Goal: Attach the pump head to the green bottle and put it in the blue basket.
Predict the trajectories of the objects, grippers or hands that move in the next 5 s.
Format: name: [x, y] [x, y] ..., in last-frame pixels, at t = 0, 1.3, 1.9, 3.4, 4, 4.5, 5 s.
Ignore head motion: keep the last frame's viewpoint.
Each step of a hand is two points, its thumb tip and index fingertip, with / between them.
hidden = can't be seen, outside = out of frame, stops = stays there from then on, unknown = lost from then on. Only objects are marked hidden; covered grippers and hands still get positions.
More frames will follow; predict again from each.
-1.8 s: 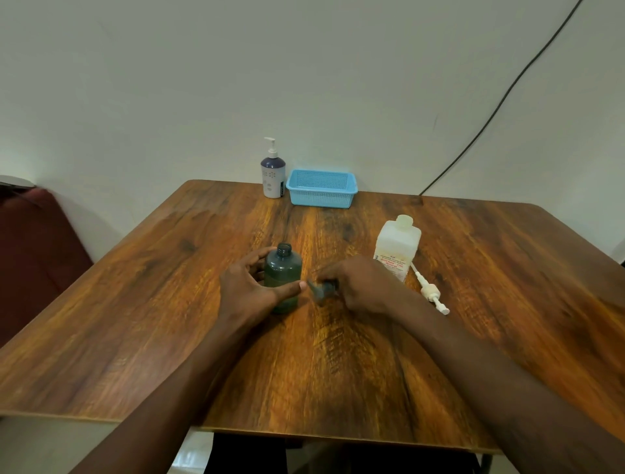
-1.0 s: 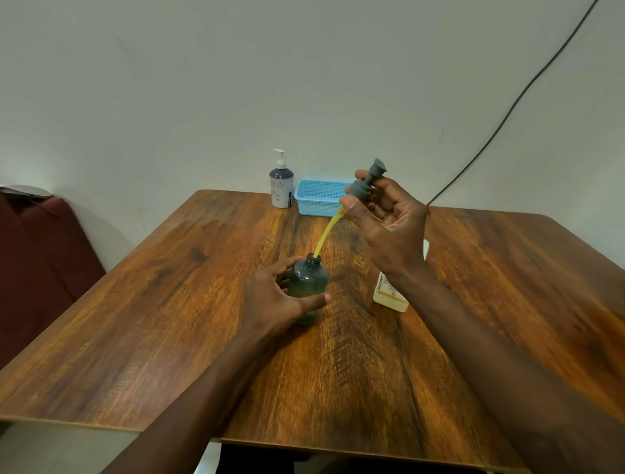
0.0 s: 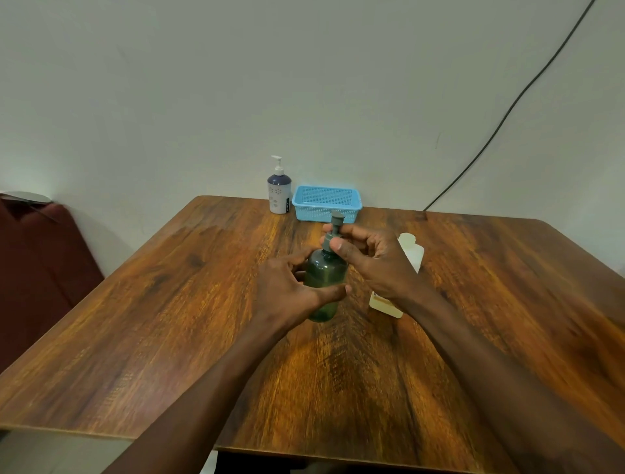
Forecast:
green bottle: [324, 279] [330, 276] [333, 271] [300, 242] [283, 209] [302, 170] [311, 187]
dark green pump head: [333, 237] [343, 230] [345, 227] [306, 191] [283, 173] [311, 138] [316, 162]
left hand: [348, 289]/[330, 248] [356, 286]/[334, 237] [353, 279]/[332, 238] [329, 240]/[302, 211] [303, 206]/[282, 188] [317, 168]/[307, 158] [315, 182]/[310, 172]
right hand: [334, 244]/[328, 228] [326, 242]/[345, 209] [320, 235]/[351, 204] [293, 192]/[316, 199] [272, 156]/[286, 146] [302, 145]/[309, 139] [309, 168]/[316, 164]

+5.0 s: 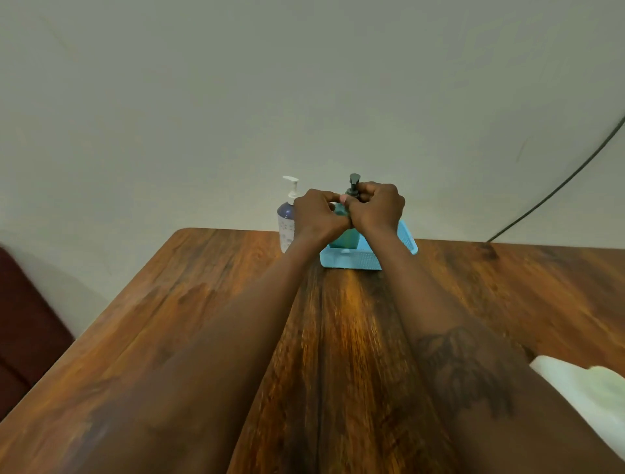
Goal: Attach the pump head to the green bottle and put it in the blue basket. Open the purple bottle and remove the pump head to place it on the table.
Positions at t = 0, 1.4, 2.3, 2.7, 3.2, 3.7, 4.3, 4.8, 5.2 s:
green bottle: [345, 225] hidden [367, 259] stops
dark green pump head: [353, 188] hidden [372, 227] stops
purple bottle: [287, 227] [293, 224] [403, 429] outside [446, 472] [415, 457] [379, 437] [334, 413] [350, 414]
small white pump head: [293, 192] [299, 189] [530, 412] outside outside outside hidden outside outside
left hand: [352, 218]/[342, 202] [311, 229]/[283, 202] outside/[497, 454] outside outside outside/[494, 466] outside/[428, 442] outside/[350, 425] outside/[354, 407]
right hand: [343, 197]/[353, 189] [293, 205]/[311, 182] [455, 414]/[472, 391] outside/[563, 441] outside/[527, 371] outside/[544, 342] outside [559, 465]/[609, 378] outside

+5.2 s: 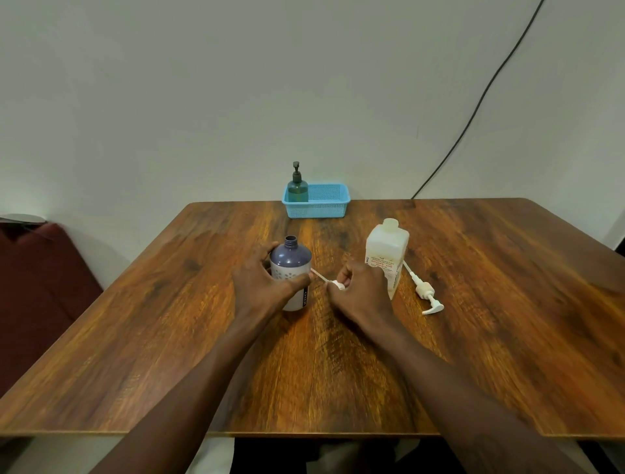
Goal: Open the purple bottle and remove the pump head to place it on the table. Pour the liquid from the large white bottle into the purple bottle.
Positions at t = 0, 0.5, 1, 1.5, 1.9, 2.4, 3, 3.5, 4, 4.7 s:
purple bottle: [292, 273] [300, 272] [327, 261] [336, 256] [341, 259] [345, 264] [346, 264] [346, 266] [346, 268] [343, 270]
small white pump head: [337, 284] [340, 293] [359, 295] stops
large white bottle: [385, 255] [385, 255] [385, 255] [408, 222] [405, 213] [416, 211] [426, 207] [423, 207] stops
left hand: [310, 276]/[279, 241] [321, 279]/[292, 241] [348, 267]/[319, 225] [358, 262]/[330, 220] [363, 269]/[339, 222] [363, 274]/[340, 229] [365, 275]/[340, 229] [365, 276]/[345, 231] [364, 280]/[342, 233] [362, 282]/[340, 235]
right hand: [326, 284]/[337, 284] [338, 275]/[349, 278] [373, 248]/[416, 217] [370, 249]/[397, 211] [381, 246]/[401, 202] [389, 248]/[394, 203] [395, 247]/[393, 200] [397, 247]/[389, 200] stops

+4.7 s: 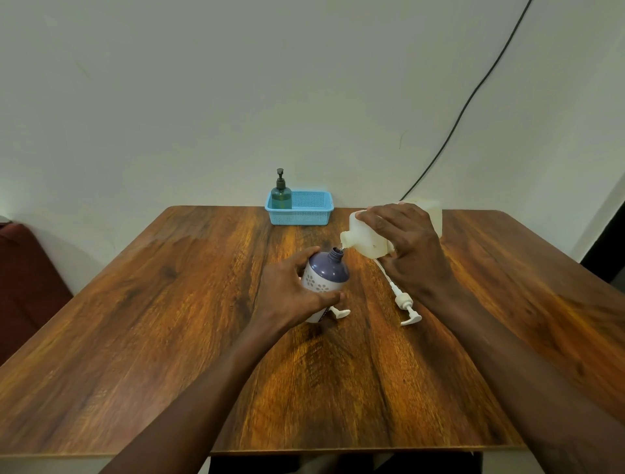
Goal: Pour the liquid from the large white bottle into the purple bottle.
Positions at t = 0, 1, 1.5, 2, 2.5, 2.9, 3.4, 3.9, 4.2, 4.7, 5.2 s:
large white bottle: [393, 230] [392, 226] [391, 228] [391, 226] [392, 225] [392, 224] [391, 225] [391, 223] [391, 222] [389, 226] [375, 256]
left hand: [341, 294]/[321, 246] [343, 297]/[324, 247] [342, 298]/[323, 250] [343, 298]/[326, 250] [343, 300]/[326, 253] [345, 302]/[325, 254] [342, 304]/[322, 256] [347, 305]/[329, 252] [345, 306]/[325, 256] [346, 307]/[325, 257] [339, 300]/[311, 255]
right hand: [377, 255]/[367, 211] [378, 253]/[365, 209] [378, 255]/[364, 212] [376, 254]/[363, 211] [378, 256]/[362, 215] [377, 255]/[361, 217] [380, 255]/[359, 218] [380, 254]/[355, 221] [378, 254]/[353, 223] [376, 256]/[350, 228] [357, 269]/[375, 223]

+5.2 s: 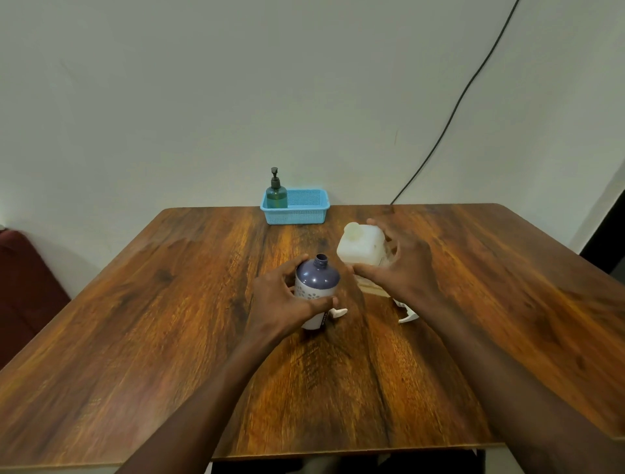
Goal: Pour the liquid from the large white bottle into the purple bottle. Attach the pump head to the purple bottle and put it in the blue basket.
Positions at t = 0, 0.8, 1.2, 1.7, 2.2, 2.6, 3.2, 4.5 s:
purple bottle: [315, 290] [307, 287] [288, 288] [271, 291] [265, 293] [277, 293] [285, 288] [305, 292]
small white pump head: [337, 313] [337, 313] [337, 313] [309, 313] [294, 261] [295, 215] [287, 235] [305, 249]
left hand: [335, 300]/[306, 254] [326, 295]/[296, 250] [306, 295]/[277, 252] [292, 296]/[261, 254] [285, 298]/[253, 257] [298, 299]/[266, 257] [306, 293]/[273, 248] [325, 297]/[305, 248]
right hand: [352, 267]/[369, 221] [367, 257]/[389, 226] [337, 291]/[320, 277] [324, 307]/[307, 304] [311, 255]/[307, 244] [325, 199]/[327, 191] [310, 225]/[309, 209] [312, 262]/[301, 242]

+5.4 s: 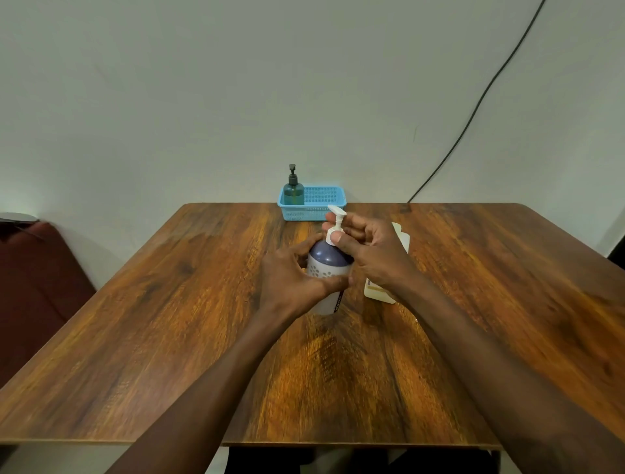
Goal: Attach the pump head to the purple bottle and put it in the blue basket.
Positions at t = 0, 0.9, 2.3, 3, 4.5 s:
purple bottle: [328, 275] [328, 269] [315, 185] [324, 174] [332, 187]
small white pump head: [336, 230] [337, 226] [321, 151] [326, 152] [332, 167]
left hand: [354, 278]/[329, 227] [350, 270]/[324, 225] [338, 188]/[319, 167] [339, 180]/[325, 169] [356, 265]/[369, 220]
right hand: [329, 237]/[333, 217] [324, 236]/[338, 217] [312, 163]/[324, 158] [322, 163]/[328, 154] [387, 210]/[381, 220]

